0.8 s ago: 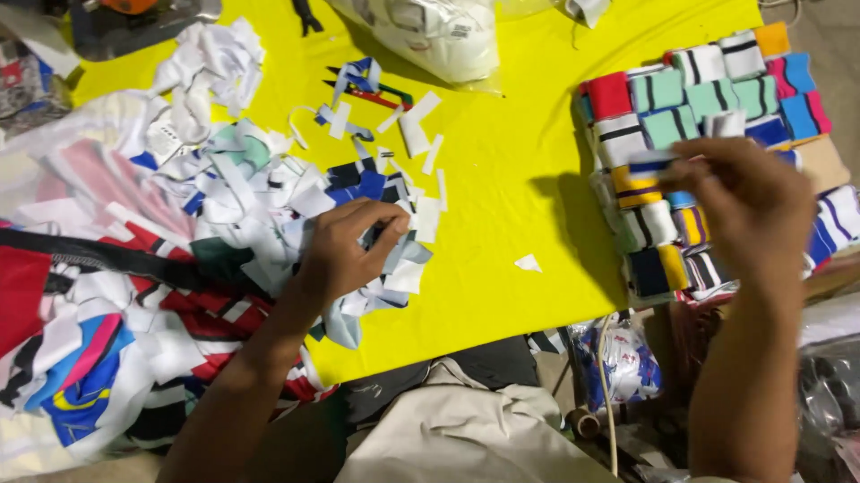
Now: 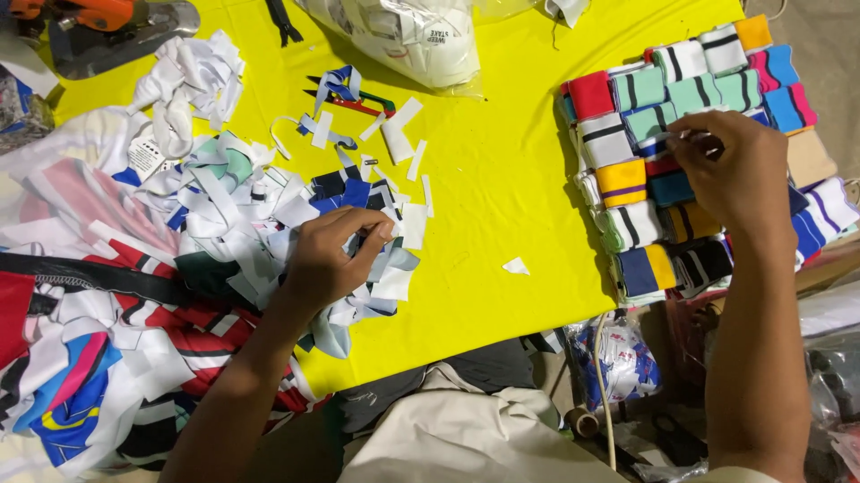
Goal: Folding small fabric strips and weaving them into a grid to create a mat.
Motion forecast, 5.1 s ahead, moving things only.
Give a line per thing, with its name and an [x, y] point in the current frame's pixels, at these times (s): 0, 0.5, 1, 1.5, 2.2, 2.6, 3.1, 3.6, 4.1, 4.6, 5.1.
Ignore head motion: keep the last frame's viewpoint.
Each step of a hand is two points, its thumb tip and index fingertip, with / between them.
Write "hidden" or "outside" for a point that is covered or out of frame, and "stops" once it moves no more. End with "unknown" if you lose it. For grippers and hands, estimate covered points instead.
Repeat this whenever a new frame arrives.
folded blue and white fabric strip: [658, 142] [650, 147] [640, 153] stops
small royal blue fabric strip: [347, 196] [347, 196] [338, 211] [339, 209] [363, 191] [359, 211] [344, 213] [346, 208] stops
left hand: [385, 232]/[382, 224] [386, 235]/[382, 228] [336, 204]/[345, 203] [346, 208]/[343, 189] [339, 218]/[346, 208] [332, 213]/[345, 205] [327, 216]/[335, 199] [336, 213]/[325, 200] [334, 211]/[338, 208] [325, 202]/[331, 195] [323, 204]/[330, 195]
right hand: [677, 149]/[677, 127] [661, 147]/[650, 126] [410, 180]/[401, 176] [365, 176]/[351, 170] [383, 177]/[370, 173] [368, 212]/[344, 200] [361, 222]/[348, 215] [372, 209]/[353, 193] [373, 209]/[357, 194] [360, 216]/[342, 201] [359, 216]/[351, 204]

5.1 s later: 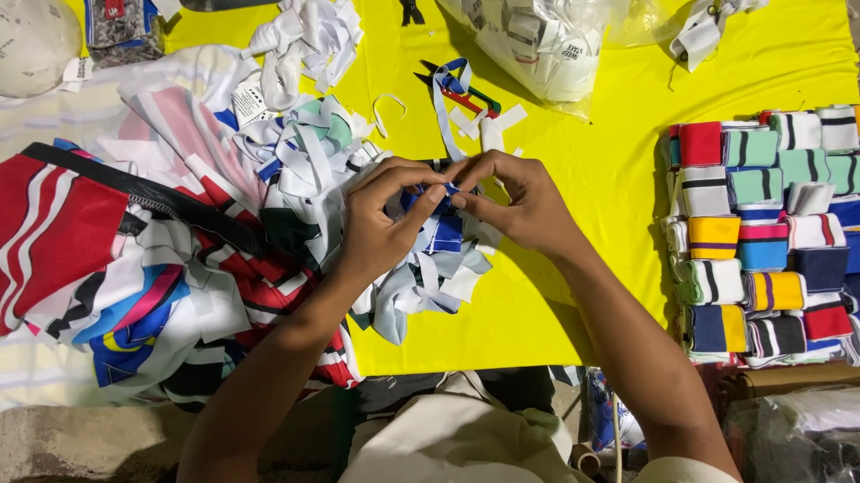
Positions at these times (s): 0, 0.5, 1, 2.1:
left hand: [439, 183]/[447, 176] [434, 181]/[441, 175] [423, 179]/[427, 176] [418, 177]/[436, 179]

